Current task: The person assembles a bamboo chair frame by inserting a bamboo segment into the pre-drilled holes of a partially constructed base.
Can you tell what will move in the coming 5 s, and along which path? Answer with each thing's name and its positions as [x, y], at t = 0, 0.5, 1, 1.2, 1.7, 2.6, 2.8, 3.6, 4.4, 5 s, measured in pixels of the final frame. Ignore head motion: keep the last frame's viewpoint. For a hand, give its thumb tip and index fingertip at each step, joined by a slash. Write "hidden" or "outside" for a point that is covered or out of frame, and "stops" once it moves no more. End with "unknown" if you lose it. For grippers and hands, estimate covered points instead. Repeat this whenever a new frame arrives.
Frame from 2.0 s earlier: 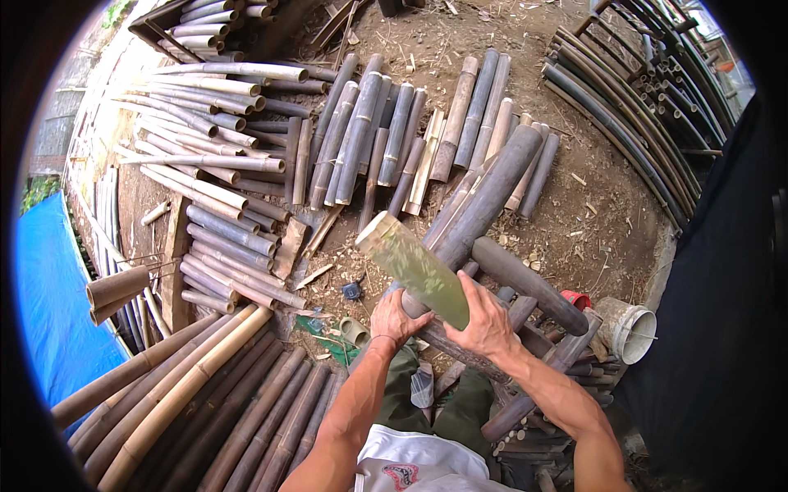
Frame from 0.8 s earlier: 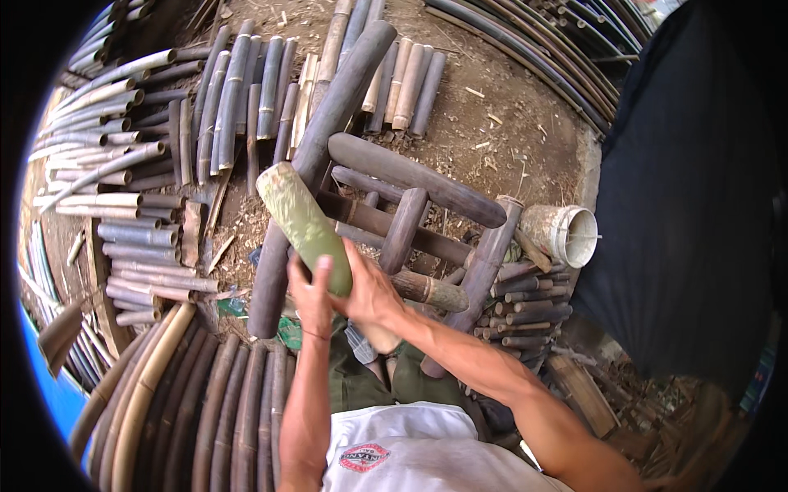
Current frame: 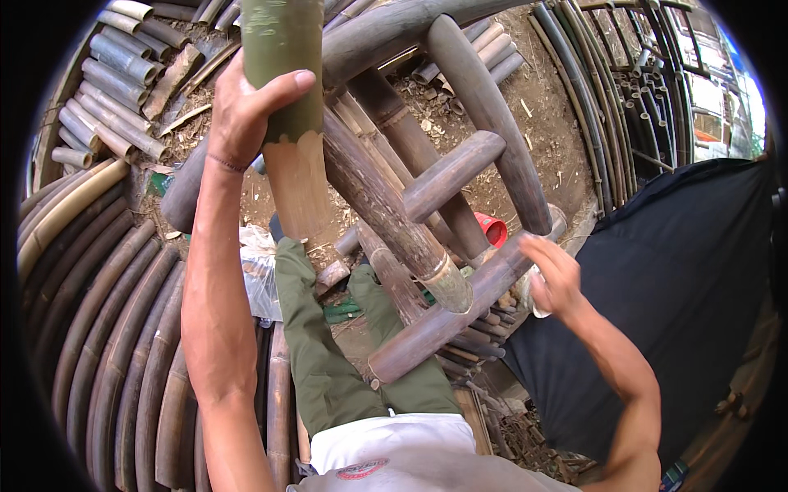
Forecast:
green bamboo mallet: [286, 92] [272, 100] [322, 112] [492, 275] [425, 355] [428, 365] [425, 364] [429, 349] [510, 283] [501, 273]
dark bamboo chair frame: [425, 184] [425, 184] [425, 184] [425, 184] [370, 147] [359, 160] [358, 163] [368, 162] [378, 154] [377, 151]
left hand: [305, 68]/[297, 49] [280, 71]/[280, 56] [359, 106]/[319, 72] [502, 326]/[458, 252] [390, 340]/[376, 310] [380, 337]/[365, 311] [387, 346]/[369, 319] [388, 348]/[375, 315] [474, 271]/[469, 250] [474, 274]/[465, 244]
right hand: [533, 270]/[528, 248] [547, 291]/[562, 239] [501, 250]/[511, 209] [494, 342]/[470, 269] [437, 383]/[449, 343] [437, 377]/[446, 342] [437, 382]/[445, 347] [442, 369]/[448, 337] [499, 309]/[524, 271] [495, 307]/[515, 273]

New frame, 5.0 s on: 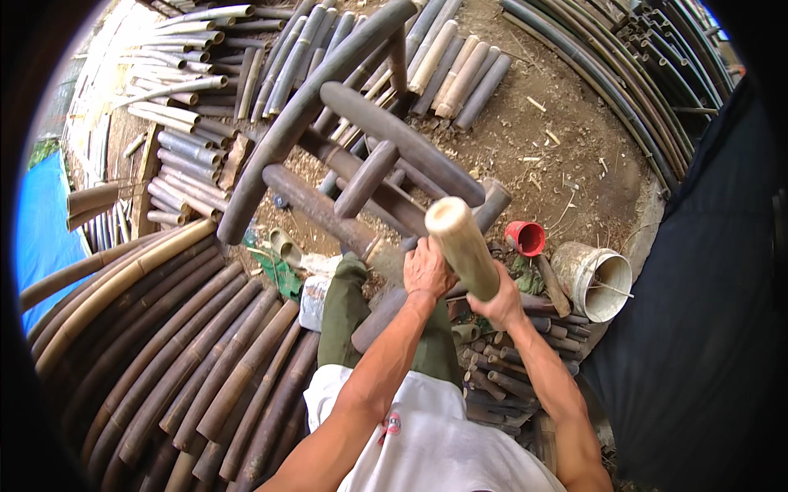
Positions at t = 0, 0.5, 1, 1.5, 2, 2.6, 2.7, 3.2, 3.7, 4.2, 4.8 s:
green bamboo mallet: [470, 261] [423, 330] [412, 342] [406, 352] [417, 323] [249, 138] [286, 148] [299, 138] [424, 19] [387, 54] [280, 151]
left hand: [454, 268]/[436, 241] [395, 342]/[380, 311] [392, 346]/[384, 322] [395, 342]/[383, 323] [398, 338]/[381, 310] [276, 218]/[260, 198] [274, 217]/[258, 198] [284, 205]/[259, 180] [312, 154]/[293, 133] [303, 138]/[285, 125] [257, 182]/[256, 180]
right hand: [471, 295]/[488, 260] [441, 363]/[447, 325] [430, 360]/[427, 328] [425, 363]/[422, 331] [429, 357]/[438, 319] [275, 171]/[261, 114] [305, 175]/[289, 127] [310, 169]/[316, 115] [422, 32]/outside [378, 71]/[403, 33] [291, 182]/[288, 125]

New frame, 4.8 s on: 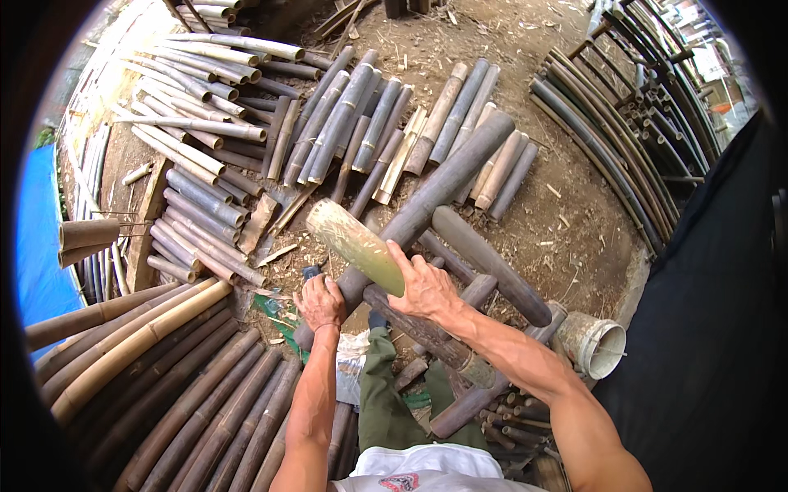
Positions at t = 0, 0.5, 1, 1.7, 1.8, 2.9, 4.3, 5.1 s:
green bamboo mallet: [382, 264] [573, 337] [537, 362] [498, 411] [495, 408] [497, 432] [553, 240] [553, 240]
dark bamboo chair frame: [456, 289] [451, 299] [448, 300] [443, 285] [444, 283] [376, 332] [427, 331] [503, 333]
left hand: [328, 278]/[321, 274] [451, 372]/[426, 347] [480, 407]/[459, 385] [457, 417]/[442, 395] [457, 417]/[442, 394] [357, 434]/[338, 425] [384, 402]/[341, 375] [383, 313]/[383, 296]
right hand: [393, 299]/[394, 239] [557, 365]/[577, 332] [528, 387]/[550, 358] [499, 424]/[509, 396] [499, 422]/[508, 392] [496, 454]/[491, 427] [494, 239]/[532, 166] [563, 385]/[582, 369]

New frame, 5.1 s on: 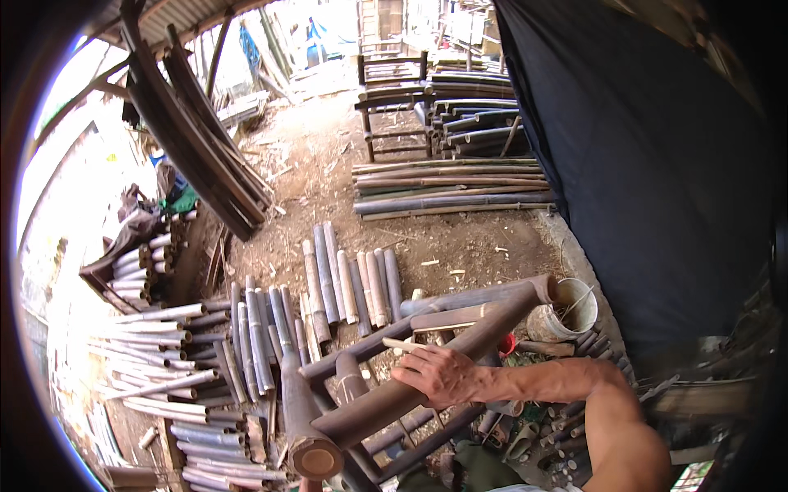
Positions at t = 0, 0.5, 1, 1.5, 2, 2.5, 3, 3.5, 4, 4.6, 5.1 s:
dark bamboo chair frame: [400, 387] [395, 381] [395, 367] [383, 352] [390, 367] [405, 349] [379, 351] stops
left hand: [321, 425]/[321, 418] [255, 407]/[266, 393] [282, 348]/[272, 342] [273, 312]/[251, 310] [262, 332]/[244, 327] [287, 311]/[266, 311] [279, 311]/[257, 306] [265, 313]/[254, 306] [236, 291]/[256, 288] [258, 315]/[251, 301] [247, 339]/[245, 343]
right hand: [411, 384]/[396, 365] [371, 400]/[357, 386] [422, 294]/[442, 300] [413, 277]/[424, 269] [497, 274]/[483, 277] [483, 247]/[480, 258] [449, 241]/[456, 244] [468, 275]/[466, 280] [517, 385]/[501, 386] [515, 380]/[504, 384] [478, 254]/[483, 245]

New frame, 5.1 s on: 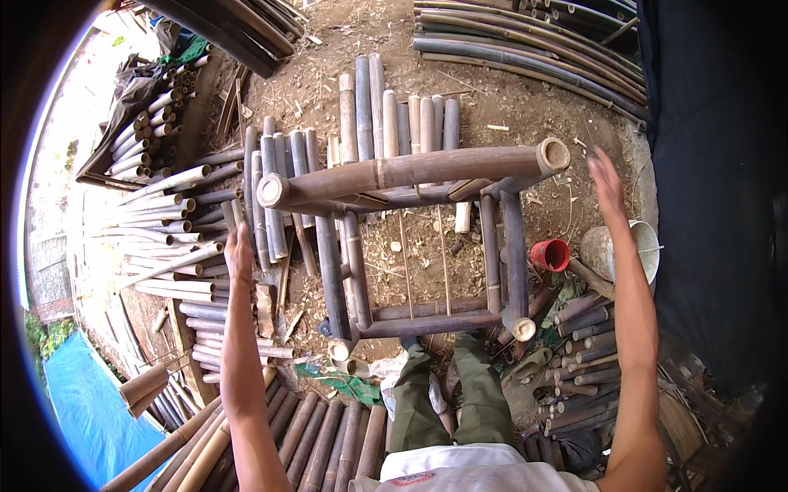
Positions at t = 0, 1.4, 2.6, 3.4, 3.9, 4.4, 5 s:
dark bamboo chair frame: [416, 234] [418, 247] [424, 246] [418, 237] [417, 303] [415, 234] [413, 238]
left hand: [244, 224]/[244, 225] [285, 199]/[265, 200] [333, 334]/[338, 340] [305, 335]/[315, 330] [237, 296]/[267, 282] [372, 397]/[365, 390] [328, 394]/[324, 390]
right hand: [589, 165]/[593, 152] [544, 165]/[549, 155] [593, 82]/[563, 93] [437, 207]/[441, 167] [452, 323]/[459, 283] [438, 207]/[441, 167] [515, 430]/[514, 432]

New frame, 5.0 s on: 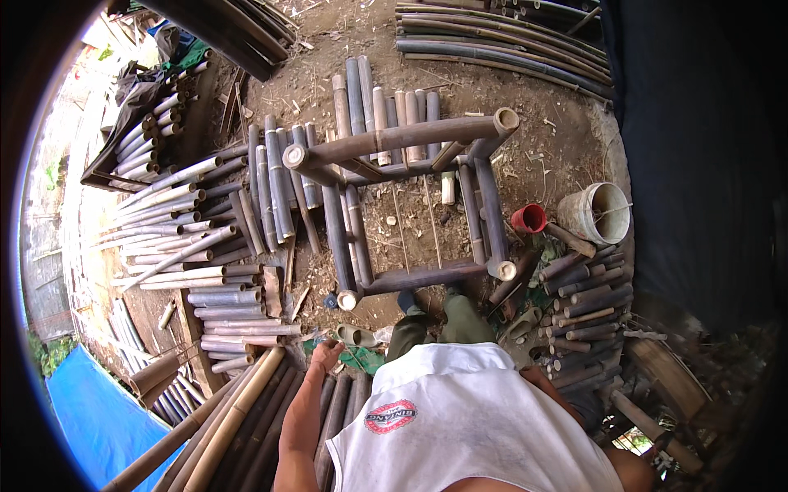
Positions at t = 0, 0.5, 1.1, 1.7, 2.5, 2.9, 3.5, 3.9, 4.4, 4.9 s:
green bamboo mallet: [448, 184] [448, 184] [448, 184] [456, 187] [427, 185] [285, 94] [273, 120] [301, 113] [310, 125] [359, 279]
dark bamboo chair frame: [410, 203] [410, 203] [384, 186] [384, 185] [391, 190] [380, 190] [376, 201] [374, 200] [379, 209] [380, 195]
left hand: [343, 343]/[338, 343] [365, 353]/[361, 353] [359, 283]/[331, 279] [361, 282]/[332, 277] [351, 155]/[348, 170] [342, 129]/[343, 152] [344, 130]/[346, 154] [348, 127]/[350, 148] [351, 164]/[347, 179] [421, 421]/[415, 427]
right hand: [516, 371]/[516, 374] [501, 225]/[502, 218] [455, 204]/[471, 191] [454, 210]/[458, 211] [466, 213]/[457, 221] [287, 83]/[254, 99] [274, 112]/[254, 126] [286, 99]/[263, 120] [345, 111]/[288, 109] [381, 291]/[367, 265]

